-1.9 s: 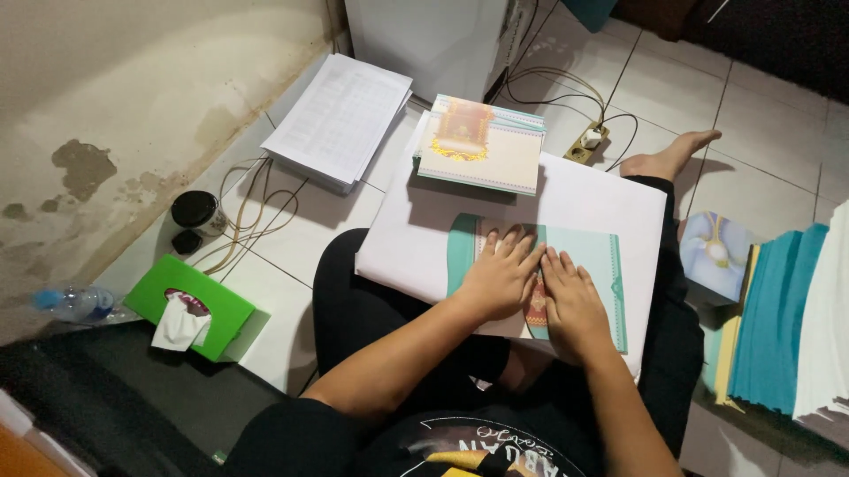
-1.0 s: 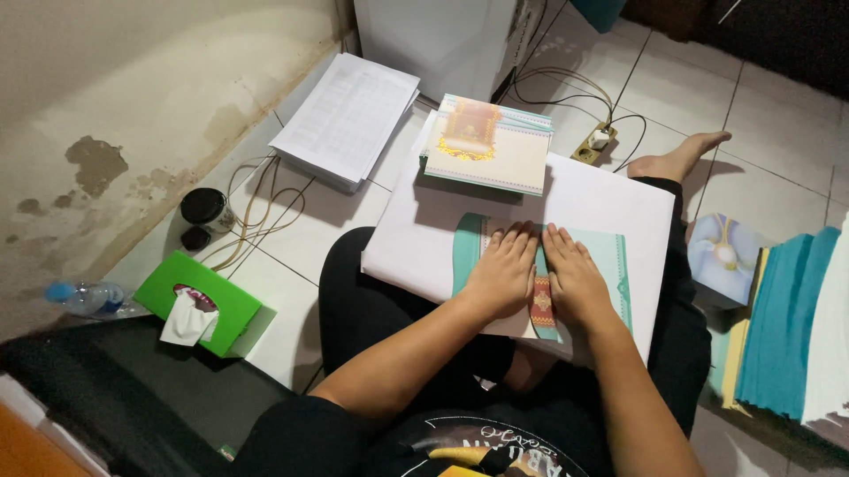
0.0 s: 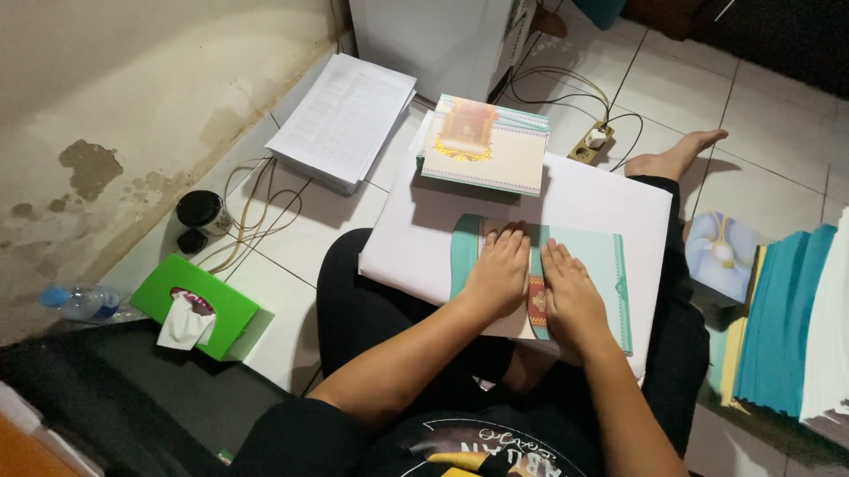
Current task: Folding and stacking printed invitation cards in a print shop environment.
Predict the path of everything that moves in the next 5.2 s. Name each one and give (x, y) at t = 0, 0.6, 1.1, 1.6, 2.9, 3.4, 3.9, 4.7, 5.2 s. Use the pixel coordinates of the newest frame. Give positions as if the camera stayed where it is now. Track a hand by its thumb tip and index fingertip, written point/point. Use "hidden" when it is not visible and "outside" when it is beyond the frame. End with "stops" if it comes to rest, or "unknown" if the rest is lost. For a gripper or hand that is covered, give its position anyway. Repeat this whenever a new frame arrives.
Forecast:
teal and cream invitation card: (515, 280) (524, 279) (526, 280) (514, 277) (517, 280) (513, 281) (523, 272) (492, 142) (486, 142)
teal and cream invitation card: (597, 272) (597, 272) (597, 272) (597, 272) (597, 272) (597, 272) (597, 272) (597, 272) (541, 279)
left hand: (524, 268)/(528, 239) (520, 270)/(538, 252) (530, 280)/(563, 272) (532, 273)/(552, 259) (526, 264)/(526, 235) (550, 322)/(562, 288) (512, 296)/(539, 290) (463, 152)/(430, 126) (537, 348)/(573, 299)
right hand: (550, 284)/(540, 247) (568, 307)/(585, 259) (578, 292)/(571, 270) (542, 306)/(528, 307) (531, 260)/(542, 227) (568, 299)/(564, 264) (569, 294)/(582, 254) (537, 161)/(557, 152) (629, 296)/(641, 287)

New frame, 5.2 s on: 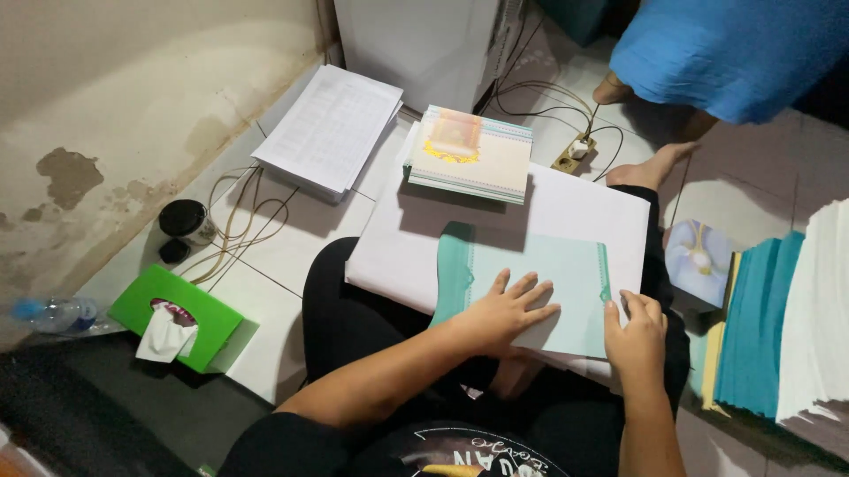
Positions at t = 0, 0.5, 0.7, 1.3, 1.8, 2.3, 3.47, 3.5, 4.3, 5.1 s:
teal and cream invitation card: (524, 289) (531, 294) (526, 292) (509, 281) (488, 288) (492, 291) (496, 286) (496, 286) (525, 286) (511, 299)
left hand: (523, 357)/(557, 307) (540, 358)/(551, 311) (538, 333)/(545, 291) (520, 319)/(523, 304) (509, 277)/(517, 255) (518, 273)/(529, 241) (498, 337)/(539, 289) (496, 337)/(537, 289) (507, 239)/(509, 231) (521, 285)/(524, 256)
right hand: (611, 304)/(623, 295) (597, 316)/(612, 283) (603, 323)/(619, 289) (547, 311)/(536, 278) (532, 327)/(525, 287) (539, 284)/(529, 246) (591, 291)/(583, 274) (591, 290)/(584, 273) (604, 293)/(590, 273) (536, 326)/(532, 284)

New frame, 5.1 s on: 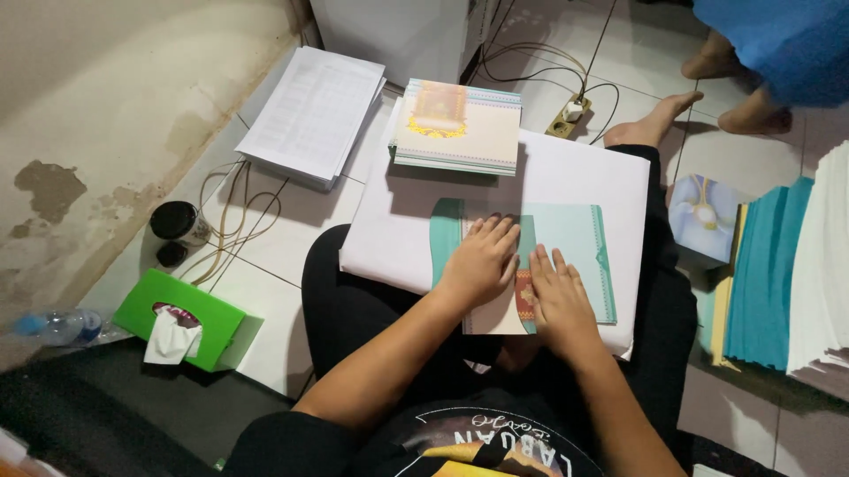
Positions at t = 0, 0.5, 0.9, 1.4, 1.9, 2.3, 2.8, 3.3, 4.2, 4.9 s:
teal and cream invitation card: (501, 274) (501, 276) (499, 275) (509, 275) (503, 262) (497, 271) (496, 270) (502, 259) (466, 126) (459, 123)
teal and cream invitation card: (568, 248) (568, 248) (568, 248) (568, 248) (568, 248) (568, 248) (568, 248) (568, 248) (568, 248) (533, 253)
left hand: (518, 257)/(519, 227) (519, 258)/(518, 226) (515, 258)/(516, 225) (493, 249)/(510, 231) (500, 255)/(528, 235) (511, 254)/(506, 222) (507, 255)/(499, 222) (506, 315)/(511, 280) (444, 173)/(428, 120) (521, 323)/(545, 283)
right hand: (537, 297)/(529, 255) (542, 318)/(530, 276) (535, 269)/(523, 231) (549, 296)/(559, 247) (551, 281)/(520, 270) (525, 266)/(518, 234) (533, 297)/(518, 258) (522, 232)/(516, 207) (516, 131)/(540, 126) (610, 280)/(633, 271)

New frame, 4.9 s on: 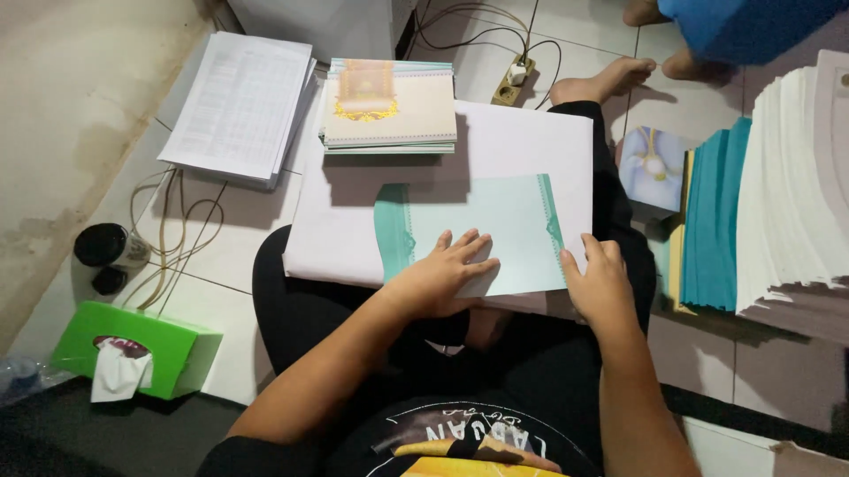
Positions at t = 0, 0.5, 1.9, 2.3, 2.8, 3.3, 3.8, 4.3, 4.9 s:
teal and cream invitation card: (475, 238) (484, 244) (445, 251) (445, 254) (445, 251) (440, 251) (425, 260) (448, 250) (433, 258)
left hand: (478, 307)/(498, 263) (477, 294)/(499, 273) (476, 228)/(482, 198) (474, 227)/(479, 194) (474, 227)/(478, 194) (460, 309)/(495, 244) (459, 305)/(489, 249) (428, 215)/(400, 169) (448, 228)/(454, 201)
right hand: (562, 252)/(584, 239) (562, 253)/(567, 226) (506, 275)/(487, 238) (504, 265)/(485, 229) (497, 233)/(483, 197) (550, 247)/(544, 220) (551, 246)/(548, 223) (507, 275)/(501, 238) (469, 287)/(468, 239)

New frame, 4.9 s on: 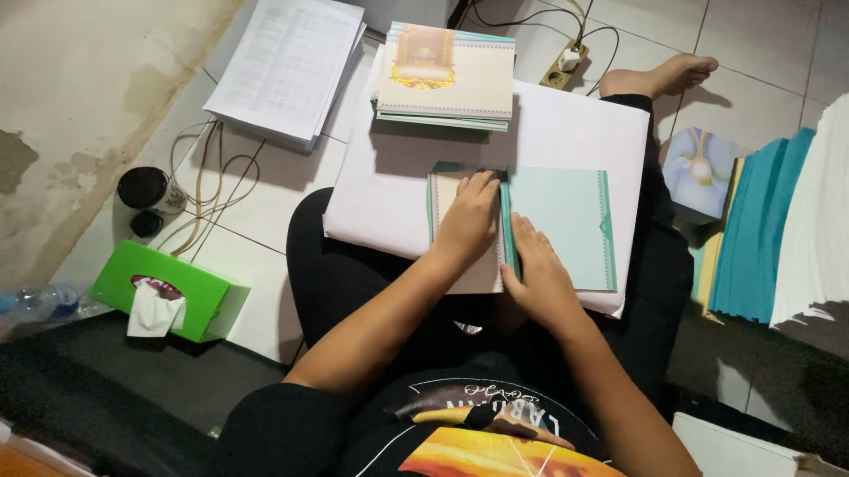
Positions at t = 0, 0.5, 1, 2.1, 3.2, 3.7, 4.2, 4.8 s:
teal and cream invitation card: (475, 232) (477, 226) (482, 229) (482, 228) (483, 227) (497, 224) (482, 227) (481, 227)
left hand: (489, 205)/(498, 179) (507, 215)/(511, 185) (501, 214)/(501, 182) (494, 215)/(499, 181) (472, 206)/(489, 178) (505, 226)/(515, 225) (504, 224)/(510, 188) (503, 225)/(504, 185)
right hand: (504, 266)/(509, 218) (496, 256)/(508, 219) (519, 276)/(510, 232) (517, 227)/(508, 188) (520, 264)/(545, 194) (562, 231)/(543, 210) (515, 247)/(514, 214) (523, 266)/(512, 224)

